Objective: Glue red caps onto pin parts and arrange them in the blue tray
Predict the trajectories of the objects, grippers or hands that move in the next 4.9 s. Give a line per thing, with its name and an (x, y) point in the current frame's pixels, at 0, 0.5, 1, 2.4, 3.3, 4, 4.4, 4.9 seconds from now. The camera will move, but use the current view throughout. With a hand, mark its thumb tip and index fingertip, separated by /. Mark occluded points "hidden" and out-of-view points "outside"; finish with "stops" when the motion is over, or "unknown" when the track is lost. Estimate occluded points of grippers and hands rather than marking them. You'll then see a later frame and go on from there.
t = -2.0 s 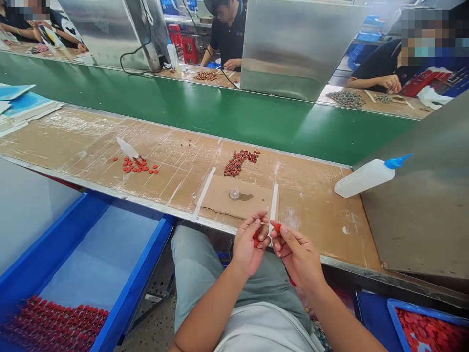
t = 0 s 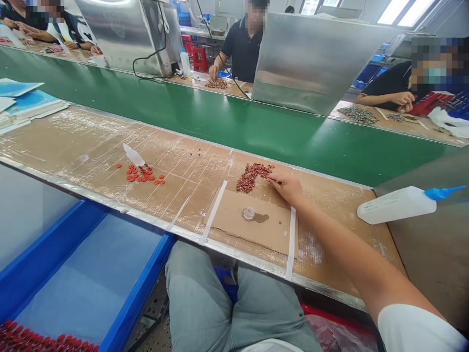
red round cap: hidden hidden outside (234, 229) (250, 239) (251, 240) (253, 238) (259, 238)
small red and black pin part: (267, 178) (276, 190) (278, 193) (250, 210) (256, 239) (255, 241) (258, 241) (266, 241)
right hand: (269, 180)/(266, 179) (276, 193)/(276, 189) (277, 194)/(277, 191) (254, 211)/(254, 207) (260, 244)/(264, 236) (258, 248)/(261, 241) (261, 248)/(264, 242) (265, 246)/(268, 241)

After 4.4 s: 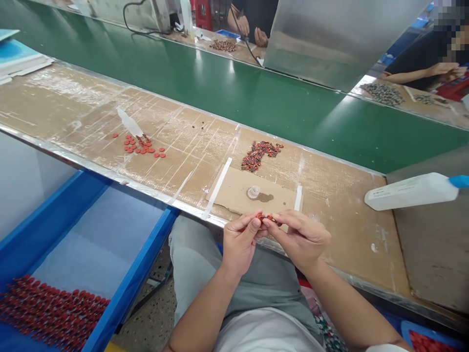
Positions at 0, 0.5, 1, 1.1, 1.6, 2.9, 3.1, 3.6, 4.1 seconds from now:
red round cap: (259, 215) (262, 215) (271, 216) (273, 216) (276, 218) (328, 202) stops
small red and black pin part: (267, 216) (273, 216) (287, 214) (290, 214) (294, 216) (333, 200) stops
red round cap: hidden hidden hidden hidden hidden (269, 227) (271, 228) (272, 231) (294, 224)
left hand: (258, 220)/(259, 213) (262, 218)/(262, 218) (281, 221)/(277, 217) (283, 221)/(279, 216) (290, 222)/(286, 217) (265, 207)/(284, 206) (267, 207)/(289, 206) (263, 209)/(290, 209) (276, 213)/(290, 211)
right hand: (267, 225)/(272, 218) (271, 222)/(276, 217) (285, 219)/(292, 213) (287, 219)/(294, 213) (292, 219)/(299, 216) (333, 216)/(338, 209) (291, 245)/(296, 232) (275, 239)/(273, 231) (296, 229)/(298, 220)

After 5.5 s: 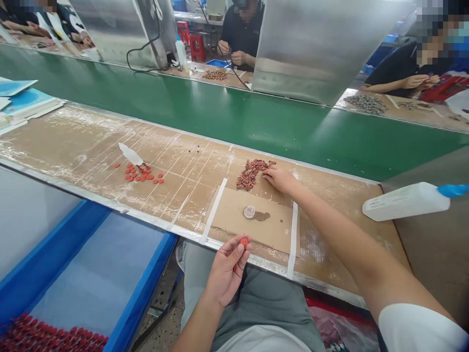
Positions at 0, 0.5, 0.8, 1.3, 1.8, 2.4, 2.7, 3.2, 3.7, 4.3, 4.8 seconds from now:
red round cap: (244, 242) (238, 232) (239, 225) (239, 224) (238, 225) (237, 223) (239, 223) (249, 233) (251, 245) stops
small red and black pin part: (264, 173) (275, 191) (268, 201) (251, 209) (250, 209) (250, 210) (263, 202) (266, 224) (267, 235) (262, 242) (260, 244)
left hand: (242, 246)/(241, 236) (236, 238)/(235, 228) (238, 229)/(237, 221) (238, 228)/(238, 221) (237, 229)/(237, 222) (235, 227)/(235, 221) (237, 225)/(238, 220) (246, 234)/(249, 228) (248, 246)/(251, 238) stops
right hand: (265, 175)/(263, 176) (274, 194)/(274, 190) (268, 203)/(269, 199) (254, 212)/(250, 210) (252, 214)/(249, 211) (252, 214)/(248, 211) (263, 205)/(264, 200) (268, 228)/(270, 222) (270, 238)/(268, 232) (263, 252)/(268, 243) (261, 253)/(265, 245)

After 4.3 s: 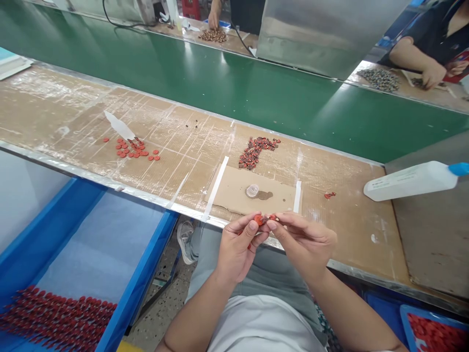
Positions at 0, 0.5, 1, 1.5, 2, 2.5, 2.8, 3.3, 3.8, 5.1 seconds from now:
red round cap: (258, 219) (258, 221) (258, 223) (263, 224) (269, 223) (278, 226) (278, 224) (282, 226) (331, 209) (351, 204)
small red and black pin part: (270, 217) (268, 220) (267, 222) (273, 226) (279, 223) (288, 224) (287, 221) (292, 222) (341, 208) (358, 202)
left hand: (256, 222)/(257, 214) (256, 223)/(256, 215) (256, 224)/(255, 217) (261, 228)/(258, 218) (267, 227)/(263, 223) (276, 233)/(271, 227) (274, 231)/(270, 226) (279, 234)/(274, 228) (261, 221)/(260, 218) (264, 211)/(289, 211)
right hand: (271, 226)/(277, 217) (268, 228)/(274, 220) (267, 230)/(272, 221) (269, 231)/(275, 224) (271, 227)/(280, 222) (277, 226)/(284, 222) (277, 224)/(285, 219) (279, 224)/(286, 217) (330, 210)/(337, 207) (276, 246)/(278, 232)

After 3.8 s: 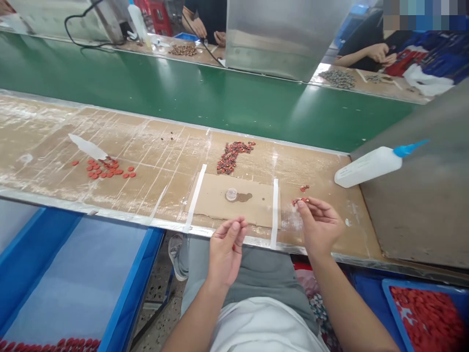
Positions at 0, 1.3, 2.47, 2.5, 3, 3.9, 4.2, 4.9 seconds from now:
red round cap: (295, 202) (310, 194) stops
small red and black pin part: (303, 200) (314, 192) stops
red round cap: hidden (244, 235) (238, 226) (234, 226) (211, 229) (207, 228) stops
red round cap: hidden (250, 241) (233, 247) (231, 247) (206, 250) (201, 250) stops
left hand: (237, 223)/(237, 220) (237, 214)/(260, 210) (234, 227)/(238, 224) (231, 226)/(235, 222) (207, 231)/(208, 225) (204, 230)/(205, 222) stops
right hand: (299, 203)/(306, 199) (253, 245)/(252, 231) (254, 215)/(257, 212) (256, 204)/(258, 203) (247, 152)/(245, 152) (244, 171)/(242, 169) (249, 165)/(244, 166) (251, 171)/(245, 168)

